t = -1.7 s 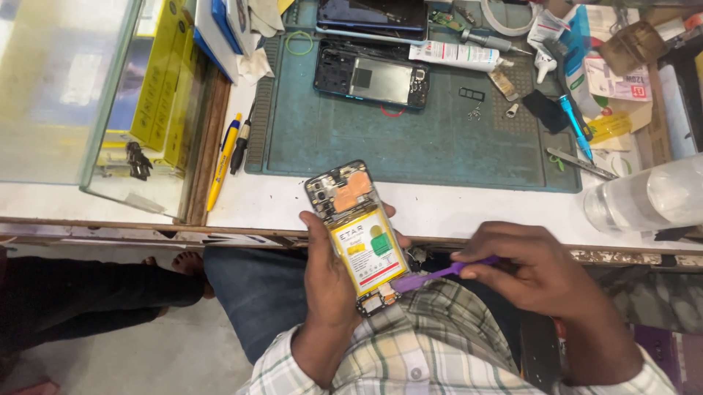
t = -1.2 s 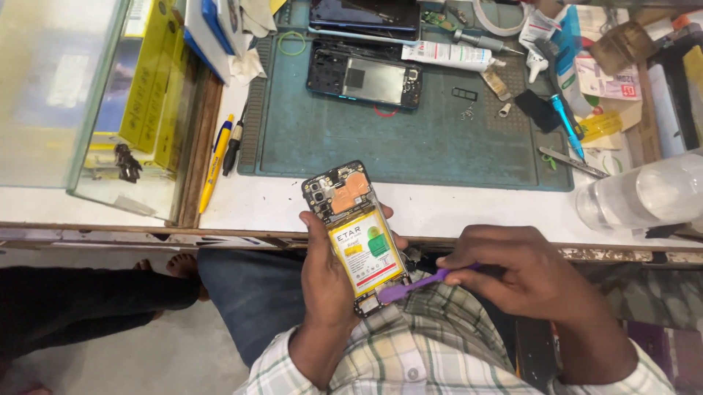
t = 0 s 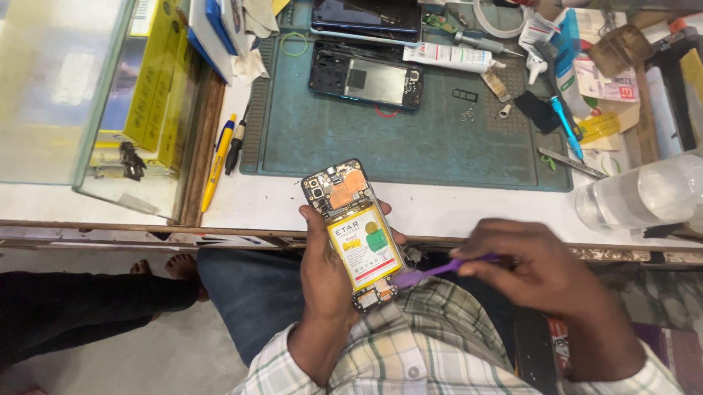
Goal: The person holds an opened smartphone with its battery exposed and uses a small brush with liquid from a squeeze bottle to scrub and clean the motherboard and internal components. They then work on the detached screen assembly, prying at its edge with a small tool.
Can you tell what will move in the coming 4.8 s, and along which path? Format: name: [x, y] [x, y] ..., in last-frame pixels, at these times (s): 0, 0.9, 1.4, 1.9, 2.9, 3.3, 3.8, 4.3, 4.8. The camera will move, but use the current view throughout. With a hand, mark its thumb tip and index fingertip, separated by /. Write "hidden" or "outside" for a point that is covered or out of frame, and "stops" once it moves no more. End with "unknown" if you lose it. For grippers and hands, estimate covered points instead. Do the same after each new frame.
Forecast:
opened smartphone with yellow battery: [354, 235] [357, 235] [346, 240] [345, 240] [348, 248] [352, 246] [346, 230] [345, 232] [334, 221]
purple toothbrush: [448, 269] [437, 285] [399, 305] [398, 305] [395, 314] [393, 314] [436, 263] [469, 221] [456, 256]
left hand: [301, 211]/[369, 196] [321, 224]/[367, 199] [317, 257]/[351, 208] [314, 255]/[359, 206] [329, 278]/[358, 214] [330, 276]/[357, 210] [311, 234]/[356, 198] [303, 226]/[358, 197] [290, 208]/[342, 181]
right hand: [468, 268]/[464, 255] [425, 277]/[418, 265] [407, 271]/[411, 256] [408, 272]/[414, 257] [404, 272]/[410, 255] [403, 271]/[412, 252] [412, 271]/[410, 258] [422, 261]/[414, 260] [461, 260]/[449, 246]

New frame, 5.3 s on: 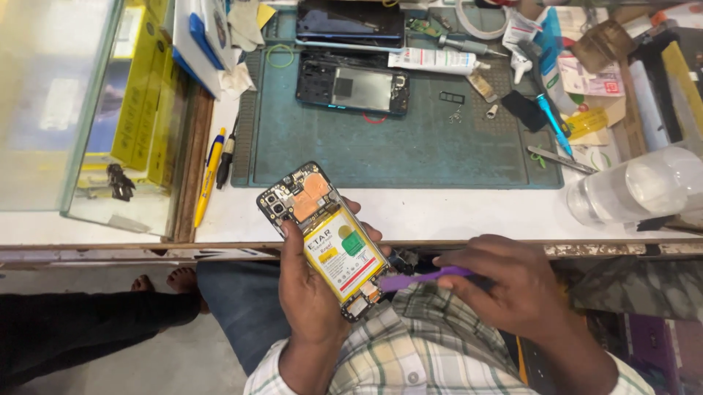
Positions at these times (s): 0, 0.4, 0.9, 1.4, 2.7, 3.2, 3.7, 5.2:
opened smartphone with yellow battery: [325, 240] [327, 243] [329, 231] [348, 245] [348, 236] [351, 240] [367, 239] [365, 250]
purple toothbrush: [431, 276] [448, 254] outside outside [574, 358] outside [480, 289] [486, 252]
clear plastic spray bottle: [639, 187] [639, 187] [639, 187] outside [569, 296] outside [678, 191] [678, 191]
left hand: [282, 230]/[335, 203] [282, 231]/[333, 206] [285, 220]/[335, 192] [303, 229]/[360, 203] [298, 225]/[360, 187] [301, 224]/[365, 195] [323, 222]/[379, 196] [322, 232]/[384, 208]
right hand: [452, 279]/[452, 260] [454, 262]/[456, 250] outside [650, 214]/outside [518, 313]/[600, 239] [647, 198]/outside [485, 294]/[505, 282] [436, 287]/[426, 287]

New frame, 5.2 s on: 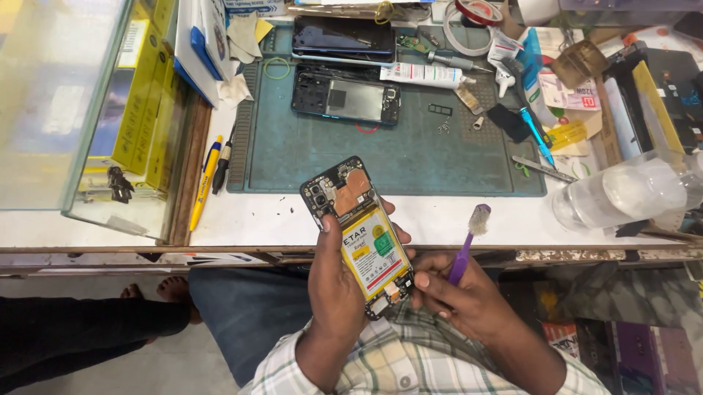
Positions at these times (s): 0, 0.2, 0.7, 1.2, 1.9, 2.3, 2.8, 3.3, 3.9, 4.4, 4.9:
opened smartphone with yellow battery: [358, 237] [357, 237] [360, 226] [369, 235] [360, 237] [370, 238] [398, 257] [404, 257] [411, 256] [411, 254] [408, 245]
purple toothbrush: [467, 245] [464, 248] [457, 243] [457, 243] [449, 254] [475, 237] [476, 231] [482, 220] [479, 207] [478, 200] [479, 198]
left hand: [321, 221]/[375, 201] [321, 221]/[374, 200] [327, 213]/[376, 191] [334, 222]/[386, 204] [327, 224]/[377, 205] [343, 221]/[375, 199] [407, 247]/[405, 216] [406, 248]/[408, 214] [405, 248]/[410, 212] [405, 245]/[412, 202] [395, 229]/[404, 186]
right hand: [423, 277]/[414, 277] [419, 276]/[412, 277] [413, 268]/[414, 275] [419, 273]/[409, 278] [409, 272]/[400, 280] [429, 248]/[426, 240] [422, 257]/[416, 227] [433, 245]/[423, 224] [434, 242]/[426, 226] [431, 238]/[432, 226] [432, 228]/[423, 215]

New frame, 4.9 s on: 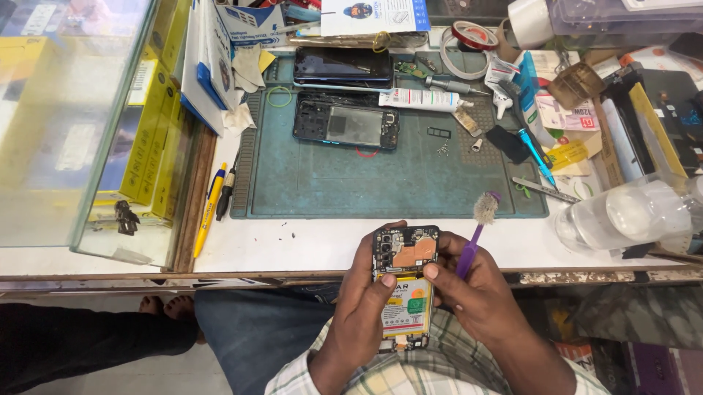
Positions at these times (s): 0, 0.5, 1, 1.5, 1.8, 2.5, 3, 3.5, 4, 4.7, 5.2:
opened smartphone with yellow battery: [404, 286] [407, 292] [401, 296] [403, 297] [405, 295] [404, 296] [404, 298] [408, 297] [409, 303] stops
purple toothbrush: [476, 236] [482, 248] [475, 259] [478, 260] [478, 258] [474, 249] [464, 254] [463, 254] [475, 262] [465, 257] [466, 258]
left hand: [389, 274]/[399, 227] [391, 279]/[399, 238] [389, 280]/[401, 252] [392, 279]/[402, 252] [393, 277]/[402, 248] [393, 276]/[401, 250] [395, 283]/[396, 253] [402, 287]/[402, 261] [400, 294]/[400, 258] [402, 295]/[407, 264] [405, 300]/[406, 271]
right hand: [429, 267]/[420, 252] [428, 274]/[418, 256] [421, 282]/[411, 264] [421, 285]/[414, 267] [423, 282]/[415, 265] [427, 278]/[415, 258] [413, 286]/[410, 261] [414, 284]/[410, 269] [421, 298]/[412, 271] stops

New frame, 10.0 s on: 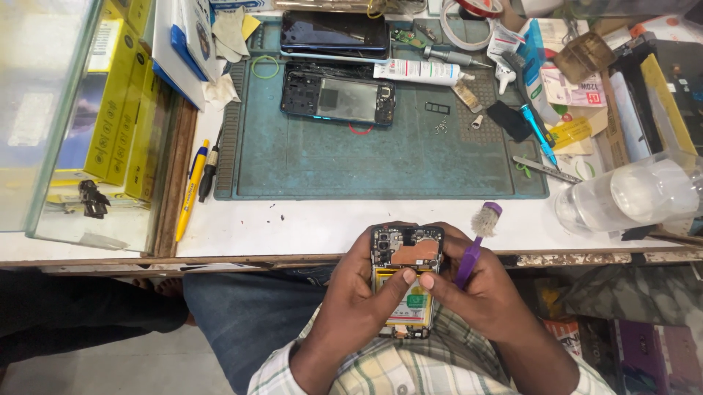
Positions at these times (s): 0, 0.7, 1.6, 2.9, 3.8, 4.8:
opened smartphone with yellow battery: [405, 280] [412, 274] [413, 264] [421, 272] [417, 274] [361, 271]
purple toothbrush: [476, 244] [479, 226] [472, 222] [482, 227] [472, 226] [454, 181]
left hand: [412, 271]/[409, 238] [418, 264]/[412, 217] [411, 263]/[382, 189] [420, 276]/[399, 199] [419, 278]/[395, 194] [356, 250]/[341, 220]
right hand: [422, 279]/[410, 254] [429, 267]/[414, 241] [426, 260]/[419, 245] [435, 267]/[426, 240] [430, 264]/[423, 249] [472, 193]/[469, 166]

